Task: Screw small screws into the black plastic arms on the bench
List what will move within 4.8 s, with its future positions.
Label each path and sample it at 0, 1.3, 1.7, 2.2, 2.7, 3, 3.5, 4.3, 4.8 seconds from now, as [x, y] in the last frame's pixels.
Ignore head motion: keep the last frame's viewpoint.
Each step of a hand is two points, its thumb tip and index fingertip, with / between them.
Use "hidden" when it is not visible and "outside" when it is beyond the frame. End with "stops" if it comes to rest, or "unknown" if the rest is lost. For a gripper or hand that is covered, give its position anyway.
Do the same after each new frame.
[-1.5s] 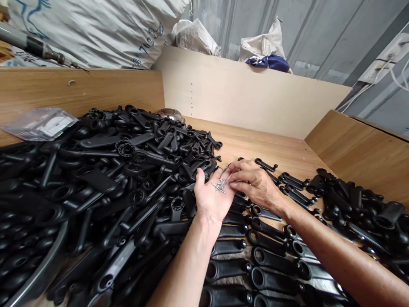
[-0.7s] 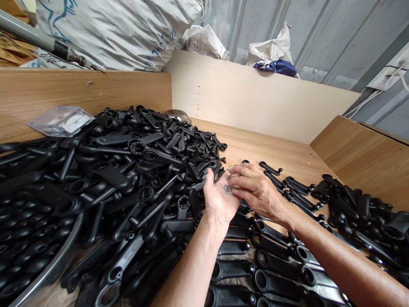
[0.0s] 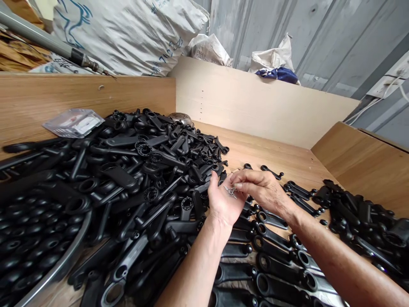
handful of small silver screws: [231, 191] [227, 188] [228, 189] [229, 189] [229, 190] [226, 188] [225, 188] [227, 188] [223, 187]
left hand: [215, 172]/[236, 173] [211, 169]/[234, 168] [211, 169]/[234, 168] [212, 169]/[236, 166] [212, 169]/[237, 165] [208, 169]/[231, 167] [208, 170]/[230, 168] [209, 169]/[234, 168] [205, 170]/[229, 167]
right hand: [236, 185]/[233, 190] [258, 171]/[260, 176] [258, 171]/[260, 176] [240, 187]/[235, 191] [235, 187]/[230, 190] [250, 172]/[250, 176] [255, 176]/[258, 179] [234, 196]/[230, 199] [245, 175]/[242, 179]

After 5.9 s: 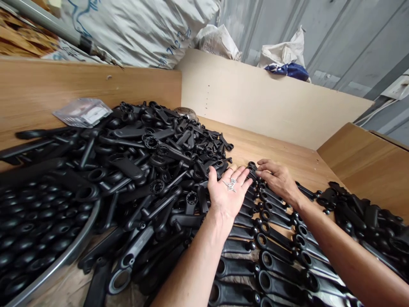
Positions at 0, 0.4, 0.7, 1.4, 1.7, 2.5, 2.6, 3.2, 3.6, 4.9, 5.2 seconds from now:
left hand: [211, 166]/[236, 163] [211, 167]/[237, 165] [217, 166]/[240, 167] [218, 166]/[244, 167] [217, 167]/[240, 170] [218, 164]/[243, 166] [219, 165]/[244, 166] [218, 166]/[241, 165] [217, 166]/[240, 166] [212, 163]/[234, 163] [214, 163]/[237, 164]
right hand: [256, 173]/[253, 176] [236, 195]/[230, 198] [237, 188]/[233, 196] [239, 191]/[230, 195] [240, 189]/[233, 194] [243, 188]/[238, 190] [245, 188]/[240, 192] [242, 189]/[237, 193] [243, 195]/[238, 199] [257, 203]/[253, 210] [257, 201]/[255, 205]

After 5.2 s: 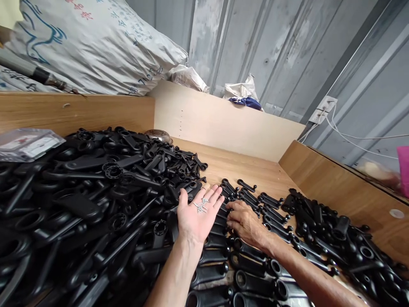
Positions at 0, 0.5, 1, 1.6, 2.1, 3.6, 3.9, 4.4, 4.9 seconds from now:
handful of small silver screws: [201, 206] [209, 209] [209, 210] [205, 209] [204, 209] [210, 211] stops
left hand: [185, 187]/[208, 185] [195, 189]/[222, 186] [197, 189]/[219, 188] [192, 188]/[215, 189] [192, 188]/[214, 189] [197, 190]/[222, 188] [198, 190]/[220, 191] stops
right hand: [229, 219]/[228, 224] [215, 206]/[210, 208] [224, 197]/[220, 201] [258, 178]/[258, 182] [253, 180]/[254, 183] [216, 205]/[212, 209] [237, 192]/[232, 194] [259, 192]/[260, 196] [258, 194]/[258, 196]

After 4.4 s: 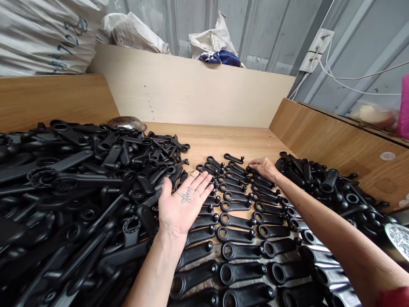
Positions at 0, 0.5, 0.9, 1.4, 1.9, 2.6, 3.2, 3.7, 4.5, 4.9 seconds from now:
right hand: [247, 163]/[248, 167] [246, 165]/[247, 167] [242, 165]/[244, 167] [223, 171]/[218, 170] [195, 193]/[193, 197] [246, 169]/[251, 173] [243, 168]/[246, 171] [235, 166]/[239, 168] [194, 188]/[190, 193] [206, 174]/[203, 179]

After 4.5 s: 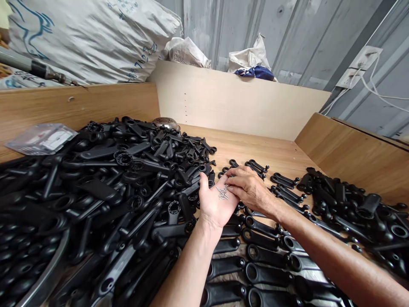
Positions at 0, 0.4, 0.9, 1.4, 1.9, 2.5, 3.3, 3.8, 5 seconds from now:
right hand: [228, 185]/[223, 189] [243, 174]/[239, 178] [306, 153]/[307, 153] [296, 174]/[298, 178] [288, 189]/[290, 190] [267, 179]/[272, 184] [263, 180]/[267, 185] [244, 186]/[238, 187] [272, 180]/[271, 180]

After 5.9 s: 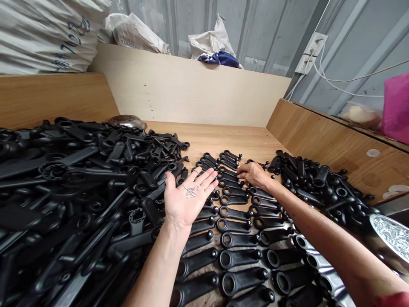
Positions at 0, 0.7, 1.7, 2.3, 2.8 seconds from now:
right hand: [238, 175]/[240, 177] [200, 190]/[199, 196] [241, 173]/[241, 175] [240, 176]/[243, 182] [264, 179]/[260, 176]

